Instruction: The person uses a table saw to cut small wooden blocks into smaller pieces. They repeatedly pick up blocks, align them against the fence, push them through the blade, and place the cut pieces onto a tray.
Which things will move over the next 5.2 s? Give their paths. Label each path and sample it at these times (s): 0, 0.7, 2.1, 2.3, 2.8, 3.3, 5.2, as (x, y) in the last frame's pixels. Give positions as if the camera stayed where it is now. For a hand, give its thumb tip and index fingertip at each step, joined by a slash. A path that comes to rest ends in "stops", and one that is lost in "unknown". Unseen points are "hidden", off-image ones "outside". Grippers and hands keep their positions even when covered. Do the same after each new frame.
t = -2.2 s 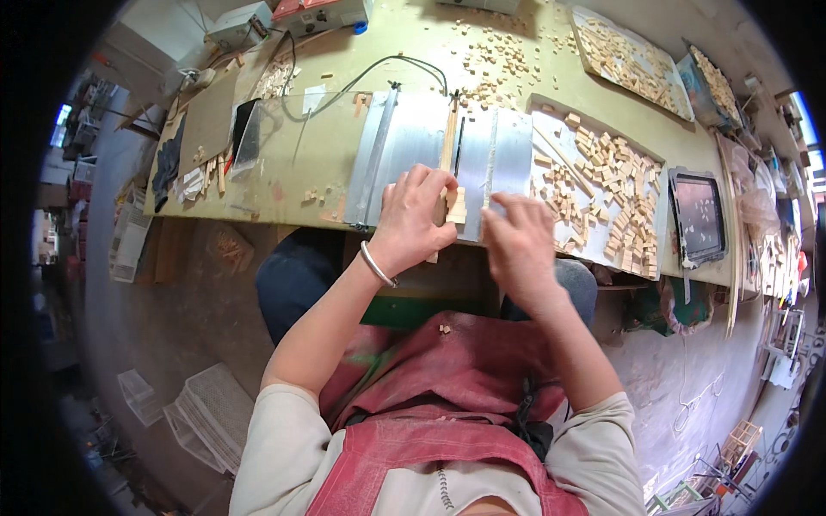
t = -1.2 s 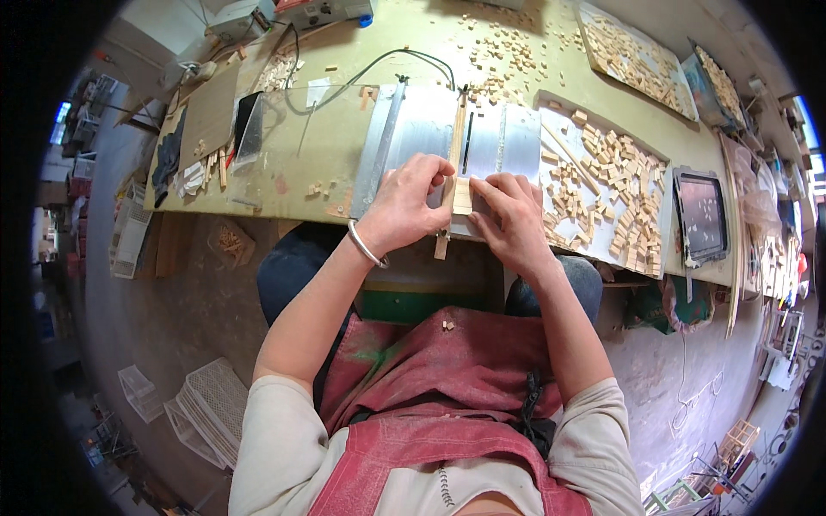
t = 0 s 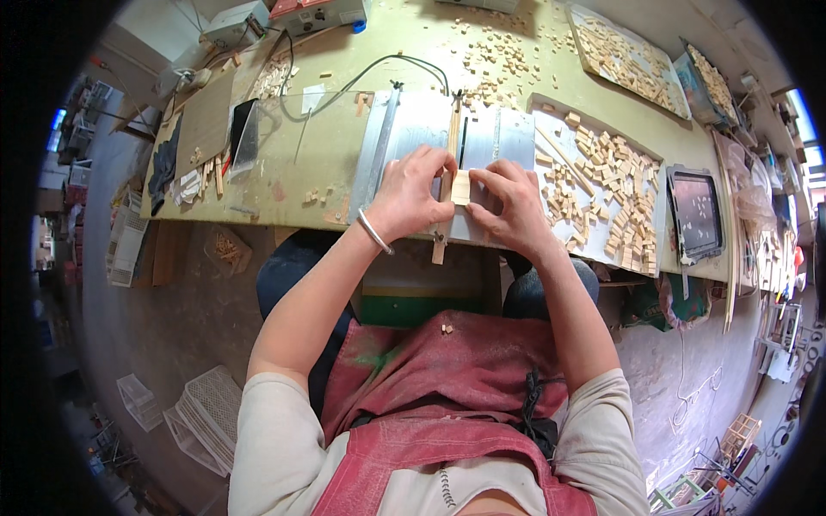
first bunch of small wooden blocks: (461, 187) (465, 157) (456, 196) (457, 193) (458, 178) (460, 163) hidden
left hand: (446, 200)/(447, 171) (453, 173)/(452, 145) (449, 210)/(447, 179) (449, 208)/(447, 176) (450, 192)/(450, 162) (449, 175)/(450, 147) (316, 239)/(316, 224)
right hand: (472, 207)/(472, 175) (476, 177)/(477, 147) (465, 219)/(466, 189) (464, 211)/(469, 193) (479, 195)/(492, 198) (564, 178)/(562, 184) (581, 177)/(580, 174)

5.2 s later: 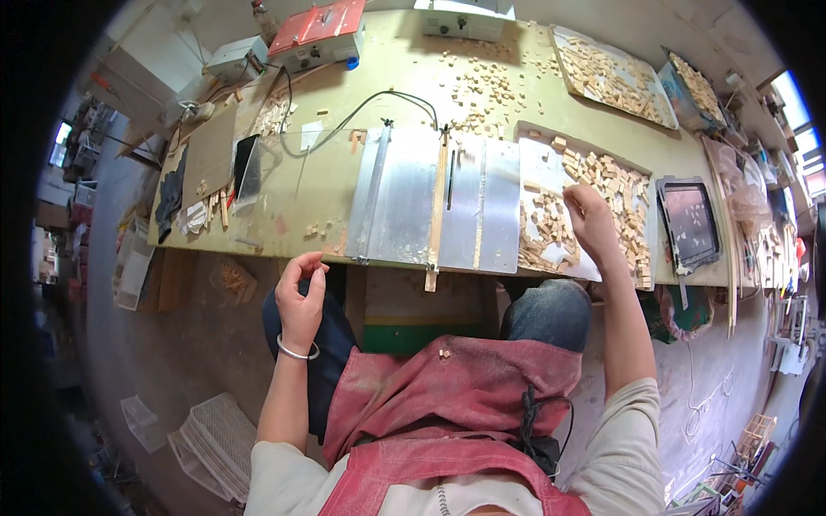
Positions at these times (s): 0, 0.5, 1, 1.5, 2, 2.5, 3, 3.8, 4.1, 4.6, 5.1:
thin wooden stick: (550, 192) (579, 167) (459, 116) stops
left hand: (318, 269)/(318, 255) (317, 269)/(318, 257) (321, 271)/(323, 258) (318, 273)/(319, 261) (320, 274)/(321, 261) (321, 273)/(322, 262) (322, 274)/(324, 263) (324, 275)/(326, 265) stops
right hand: (569, 199)/(568, 197) (612, 203)/(611, 199) (629, 192)/(630, 184) (592, 242)/(599, 234) (588, 247)/(596, 247) (583, 254)/(591, 252) (569, 263)/(579, 256) (576, 262)/(593, 250) (576, 259)/(589, 251) (586, 239)/(591, 241) (590, 258)/(590, 256)

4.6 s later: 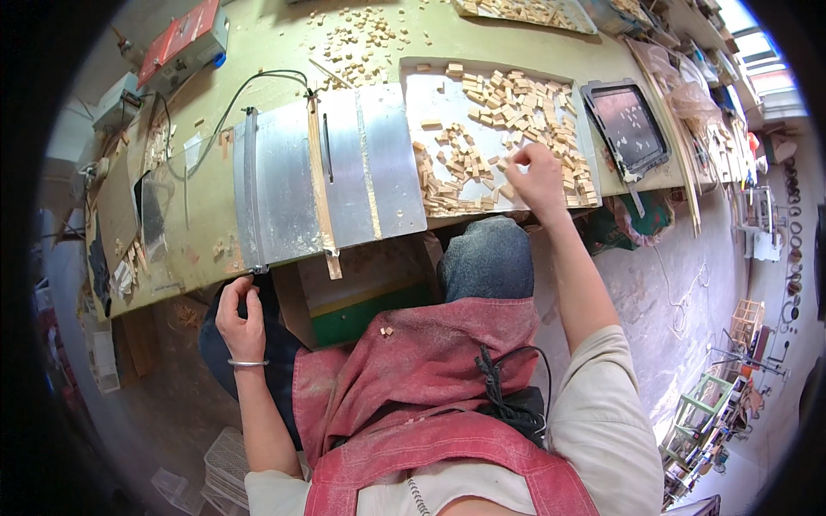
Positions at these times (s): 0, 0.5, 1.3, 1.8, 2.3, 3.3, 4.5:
second bunch of small wooden blocks: hidden hidden (506, 194) (506, 195) (506, 191) (509, 190) (358, 211)
left hand: (248, 290)/(247, 280) (250, 291)/(248, 281) (253, 291)/(251, 282) (255, 291)/(253, 282) (257, 291)/(255, 282) (260, 292)/(259, 283) (321, 285)/(313, 263)
right hand: (510, 165)/(517, 166) (521, 185)/(520, 182) (516, 188)/(513, 184) (517, 190)/(513, 185) (521, 187)/(527, 185) (508, 197)/(515, 174) (371, 259)/(387, 176)

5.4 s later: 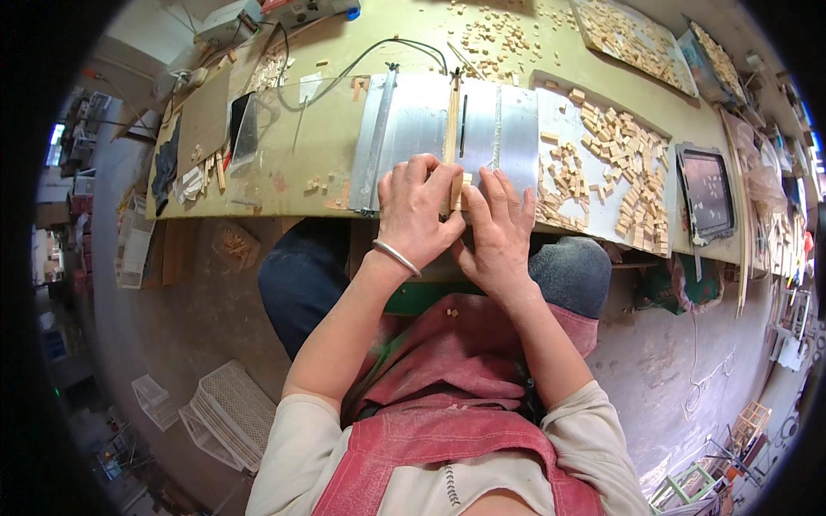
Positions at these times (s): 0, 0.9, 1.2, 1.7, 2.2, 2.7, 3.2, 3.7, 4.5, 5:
second bunch of small wooden blocks: (463, 192) (461, 193) (459, 193) (460, 185) (462, 166) (464, 152) (465, 140) (466, 133) (465, 173) (458, 174)
left hand: (452, 210)/(458, 172) (453, 211)/(455, 172) (454, 211)/(452, 170) (442, 194)/(442, 160) (453, 179)/(449, 156) (457, 165)/(453, 142) (457, 156)/(453, 130) (453, 151)/(451, 120) (446, 206)/(448, 196) (455, 192)/(451, 161)
right hand: (461, 234)/(469, 184) (474, 211)/(471, 191) (470, 210)/(469, 192) (471, 201)/(471, 180) (473, 184)/(473, 163) (474, 170)/(475, 152) (476, 159)/(476, 140) (477, 151)/(478, 132) (474, 189)/(475, 169) (464, 194)/(466, 173)

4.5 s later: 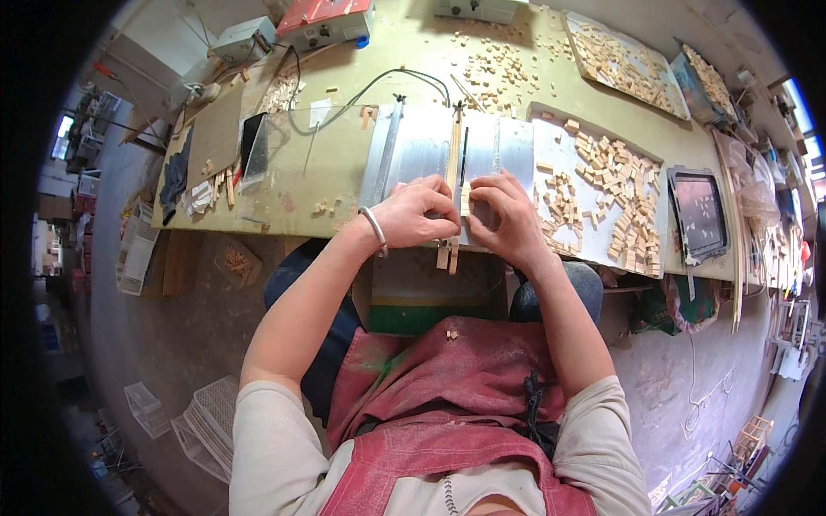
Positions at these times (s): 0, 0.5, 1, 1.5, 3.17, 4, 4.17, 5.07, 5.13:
second bunch of small wooden blocks: (465, 200) (458, 201) (460, 197) (462, 181) (469, 154) stops
left hand: (447, 231)/(448, 222) (455, 218)/(452, 189) (449, 213)/(450, 185) (453, 197)/(452, 169) (427, 268)/(438, 251) (420, 279)/(433, 263) (418, 278)/(430, 262) stops
right hand: (473, 215)/(474, 197) (464, 220)/(466, 201) (471, 215)/(470, 208) (471, 199)/(471, 195) (616, 257)/(622, 253) (607, 255)/(614, 256) (608, 255)/(614, 256) (609, 232)/(615, 231) (609, 231)/(613, 230)

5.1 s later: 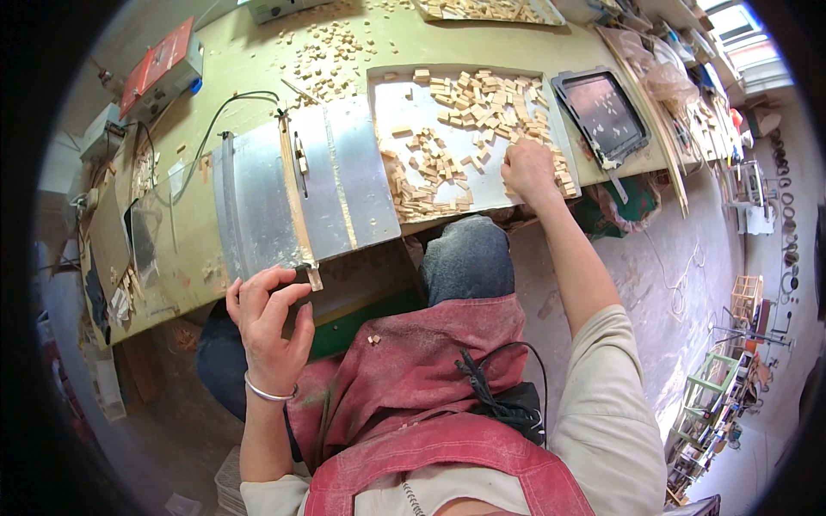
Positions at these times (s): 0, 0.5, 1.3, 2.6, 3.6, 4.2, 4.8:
third bunch of small wooden blocks: (511, 169) (512, 161) (514, 164) (333, 223) (329, 225) stops
left hand: (299, 310)/(301, 292) (300, 310)/(301, 293) (300, 313)/(302, 295) (305, 283)/(300, 261) (321, 245)/(314, 211) stops
right hand: (505, 166)/(510, 163) (552, 203)/(557, 200) (514, 164)/(517, 161) (348, 238)/(336, 184) (348, 264)/(340, 197) (349, 268)/(340, 228) (346, 240)/(334, 207)

